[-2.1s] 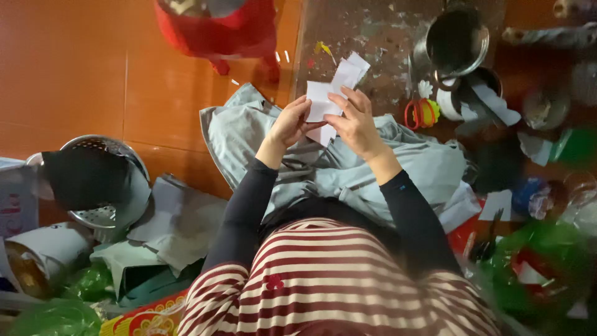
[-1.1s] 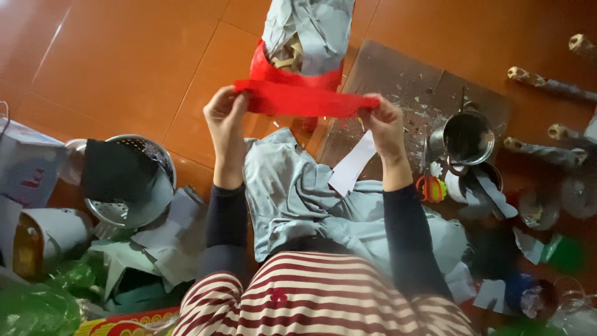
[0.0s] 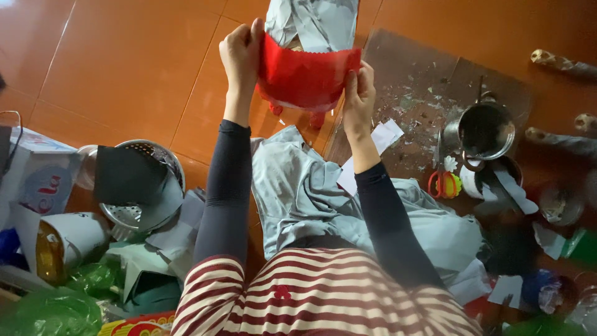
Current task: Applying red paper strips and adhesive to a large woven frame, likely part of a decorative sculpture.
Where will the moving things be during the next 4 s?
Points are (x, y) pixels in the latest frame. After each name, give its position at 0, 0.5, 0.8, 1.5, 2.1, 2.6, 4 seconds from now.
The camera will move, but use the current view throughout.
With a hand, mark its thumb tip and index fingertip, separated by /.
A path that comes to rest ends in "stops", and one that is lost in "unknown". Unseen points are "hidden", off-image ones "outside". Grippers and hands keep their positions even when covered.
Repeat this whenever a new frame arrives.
thin glue brush: hidden hidden hidden hidden hidden (469, 138) (354, 157)
left hand: (257, 19)/(248, 45) (255, 28)/(273, 35) (236, 30)/(244, 22) (242, 54)/(261, 41) (346, 172)/(335, 153) (330, 160)/(331, 156) (335, 167)/(341, 165)
right hand: (352, 72)/(345, 63) (352, 75)/(336, 59) (357, 66)/(361, 43) (339, 81)/(330, 66) (393, 152)/(398, 156) (459, 157)/(464, 150) (365, 184)/(362, 171)

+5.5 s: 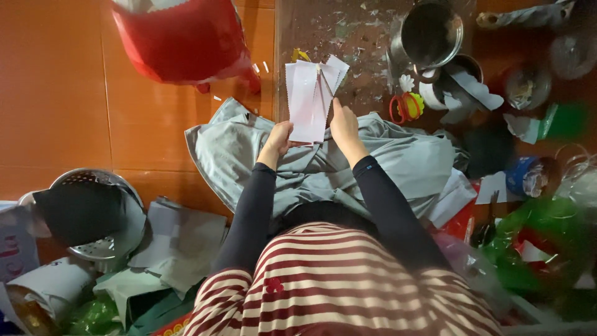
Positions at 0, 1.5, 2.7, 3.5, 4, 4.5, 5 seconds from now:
red paper strip with white back: (306, 103) (322, 108) outside (191, 1) (193, 5) (183, 2) (199, 11)
left hand: (294, 126)/(304, 124) (294, 106)/(292, 98) outside/(110, 12) outside/(142, 17) outside/(157, 7) (143, 24)/outside (148, 38)/(140, 15)
right hand: (337, 114)/(336, 97) (314, 114)/(313, 95) outside/(285, 2) outside outside (259, 16)/outside (275, 14)/outside

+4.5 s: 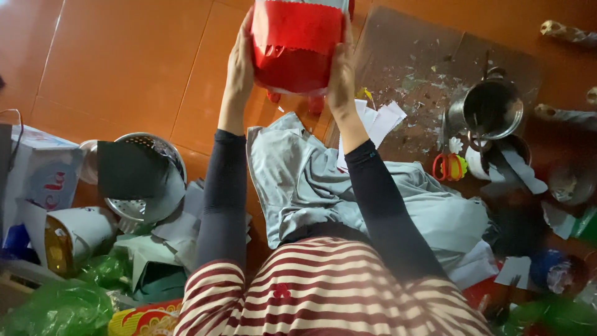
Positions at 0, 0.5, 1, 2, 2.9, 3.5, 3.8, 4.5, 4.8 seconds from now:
red paper strip with white back: hidden hidden (342, 132) (327, 130) (345, 132) (346, 131) (345, 126) (354, 123) (364, 120)
thin glue brush: hidden hidden hidden (451, 130) (381, 142) (363, 152) (359, 182) (478, 133) (482, 129)
left hand: (243, 31)/(253, 10) (238, 42)/(237, 22) (333, 147)/(320, 131) (316, 153)/(312, 141) (331, 152)/(336, 144) (333, 157)/(339, 151) (335, 149)/(343, 143) (345, 132)/(354, 124) (351, 123)/(363, 112)
right hand: (344, 51)/(349, 17) (357, 53)/(351, 21) (364, 143)/(365, 149) (431, 149)/(428, 143) (379, 164)/(379, 158) (369, 176)/(364, 165) (366, 207)/(363, 197) (476, 161)/(480, 151) (374, 142)/(368, 134)

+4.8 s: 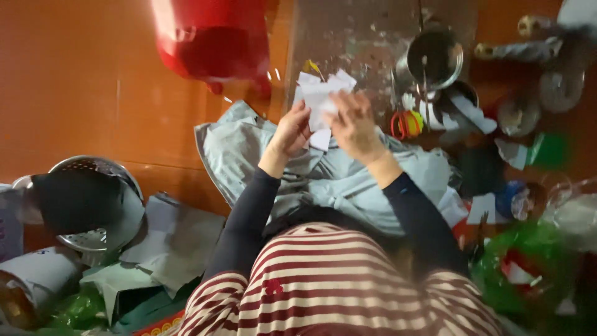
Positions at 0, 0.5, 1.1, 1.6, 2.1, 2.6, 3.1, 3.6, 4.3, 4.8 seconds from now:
woven bamboo horse frame with red legs: (213, 33) (213, 33) (213, 33) (213, 33) (213, 33) (213, 33) (213, 33) (213, 33) outside (295, 9)
red paper strip with white back: (319, 101) (300, 112) outside outside outside outside outside outside outside hidden
left hand: (308, 107)/(317, 93) (280, 128)/(285, 112) outside outside/(155, 1) outside/(163, 3) outside/(173, 9) outside outside (165, 0)/outside (262, 63)/(267, 55)
right hand: (333, 120)/(325, 114) (324, 108)/(317, 104) outside outside outside outside/(283, 3) outside outside (295, 60)/(291, 55) (301, 95)/(306, 81)

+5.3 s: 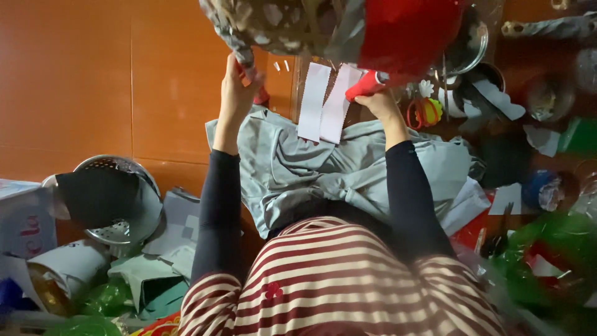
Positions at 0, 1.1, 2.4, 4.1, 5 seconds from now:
woven bamboo horse frame with red legs: (336, 28) (306, 16) (425, 30) (441, 16) (425, 30)
left hand: (263, 78)/(243, 48) (234, 73)/(235, 59) (336, 61)/(316, 24) (345, 54)/(350, 27) (348, 31)/outside
right hand: (355, 96)/(362, 81) (378, 59)/(385, 47) (388, 83)/(389, 72) (388, 73)/(395, 52) unknown

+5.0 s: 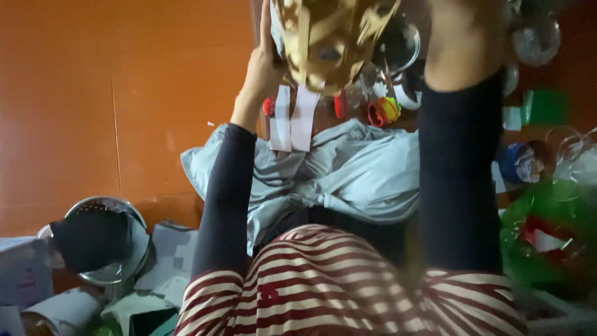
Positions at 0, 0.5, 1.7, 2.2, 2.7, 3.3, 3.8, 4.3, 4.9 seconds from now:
woven bamboo horse frame with red legs: (331, 37) (352, 60) (177, 75) (186, 64) (182, 64) (124, 88) (62, 50) (221, 21) (242, 44)
left hand: (294, 60)/(262, 6) (305, 74)/(264, 23) (149, 106)/(133, 91) (158, 92)/(140, 80) (173, 123)/(136, 111) (184, 117)/(167, 113) (76, 64)/(41, 46) (213, 87)/(182, 61) (292, 122)/(294, 120)

